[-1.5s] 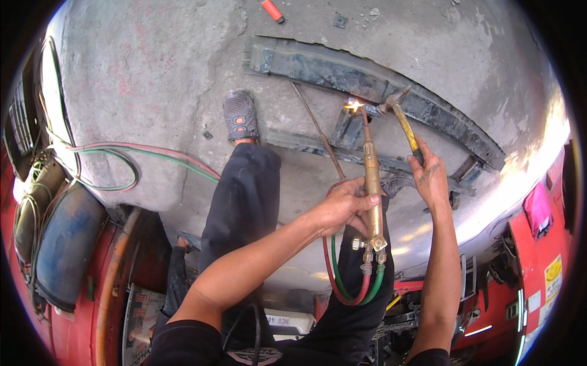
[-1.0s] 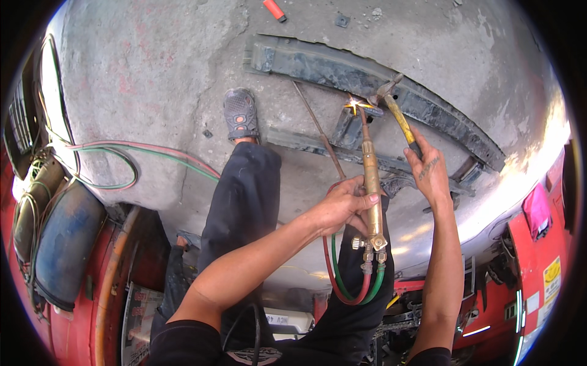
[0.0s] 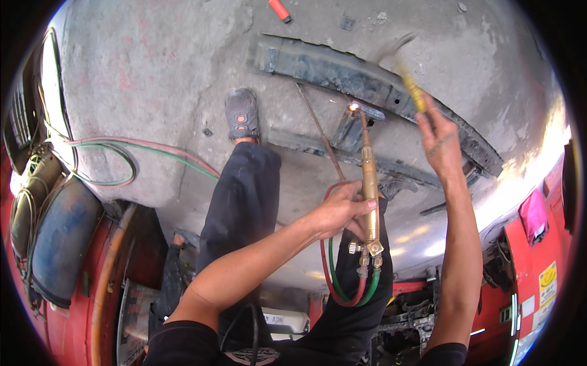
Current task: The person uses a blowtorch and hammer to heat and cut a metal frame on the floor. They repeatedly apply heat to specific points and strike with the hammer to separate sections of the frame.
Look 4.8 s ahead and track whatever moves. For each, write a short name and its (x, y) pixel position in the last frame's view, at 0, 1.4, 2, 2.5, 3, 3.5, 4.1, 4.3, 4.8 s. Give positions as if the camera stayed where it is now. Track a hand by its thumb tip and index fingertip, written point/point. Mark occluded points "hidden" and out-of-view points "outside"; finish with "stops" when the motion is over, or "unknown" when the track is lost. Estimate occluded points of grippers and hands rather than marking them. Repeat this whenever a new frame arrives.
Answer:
yellow-handled hammer: (413, 90) (393, 108) (392, 113) (393, 108) (386, 108) (415, 73) (413, 76) (399, 113) (409, 108)
right hand: (417, 114)/(421, 91) (411, 132)/(408, 109) (410, 137)/(406, 113) (412, 128)/(409, 105) (407, 131)/(402, 109) (420, 114)/(420, 90) (425, 113)/(424, 89) (417, 134)/(414, 112) (425, 134)/(422, 111)

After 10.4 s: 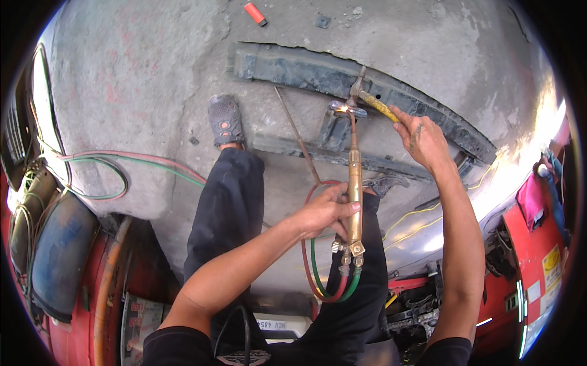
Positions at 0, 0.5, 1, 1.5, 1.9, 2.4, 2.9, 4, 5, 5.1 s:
brass blowtorch with hoses: (355, 186) (356, 186) (351, 186) (350, 186) (350, 187) (351, 186) (354, 189) (359, 190) (396, 263) (399, 272)
yellow-handled hammer: (381, 107) (376, 106) (391, 90) (397, 82) (374, 92) (376, 95) (388, 102) (397, 116) (420, 279) (423, 278)
left hand: (360, 205)/(361, 190) (359, 206)/(361, 192) (355, 205)/(356, 198) (356, 206)/(356, 198) (356, 205)/(357, 197) (357, 206)/(358, 197) (359, 208)/(358, 199) (362, 208)/(362, 199) (400, 285)/(391, 266) (403, 291)/(394, 272)
right hand: (400, 124)/(396, 106) (397, 127)/(391, 107) (403, 121)/(399, 99) (409, 109)/(406, 86) (396, 115)/(390, 91) (398, 115)/(391, 95) (408, 122)/(401, 102) (411, 134)/(408, 114) (414, 288)/(411, 278) (418, 288)/(415, 278)

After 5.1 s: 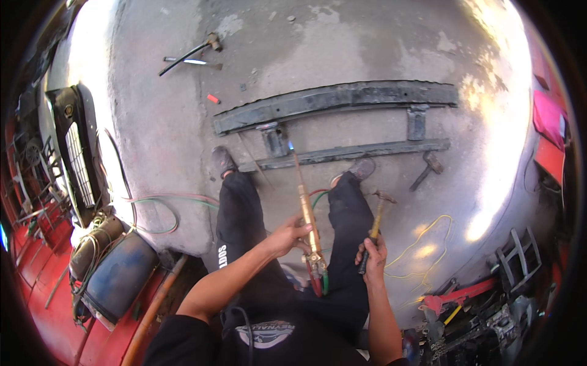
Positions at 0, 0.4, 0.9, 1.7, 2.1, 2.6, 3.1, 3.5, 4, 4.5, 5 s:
brass blowtorch with hoses: (307, 210) (347, 228) (398, 230) (461, 173) (451, 164) (450, 138) (448, 141) stops
yellow-handled hammer: (375, 228) (403, 251) (449, 243) (476, 167) (476, 145) (464, 127) (463, 125) (461, 126) stops
left hand: (313, 224)/(316, 217) (354, 251)/(354, 235) (407, 250)/(403, 229) (472, 188)/(460, 180) (460, 173)/(451, 172) (456, 141)/(454, 143) (456, 146)/(452, 148) stops
right hand: (367, 238)/(369, 232) (394, 260)/(394, 256) (441, 256)/(440, 247) (474, 180)/(472, 173) (477, 156)/(474, 152) (465, 139)/(462, 135) (464, 137)/(460, 133) (462, 137)/(458, 133) stops

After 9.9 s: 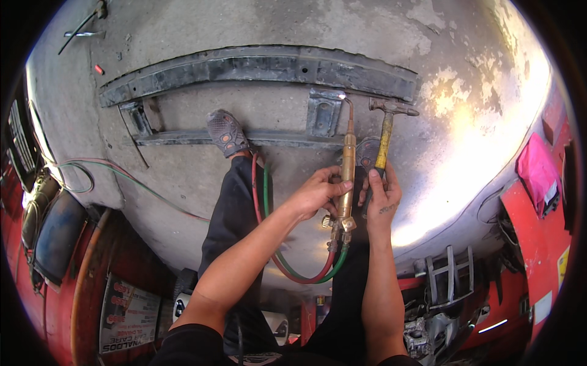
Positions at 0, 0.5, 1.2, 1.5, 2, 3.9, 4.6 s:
yellow-handled hammer: (382, 149) (383, 149) (384, 151) (382, 148) (380, 148) (399, 97) (370, 101)
right hand: (373, 170)/(376, 156) (374, 170)/(377, 156) (374, 173)/(377, 158) (373, 169)/(376, 155) (372, 170)/(377, 155) (400, 128)/(406, 102) (383, 123)/(383, 107)

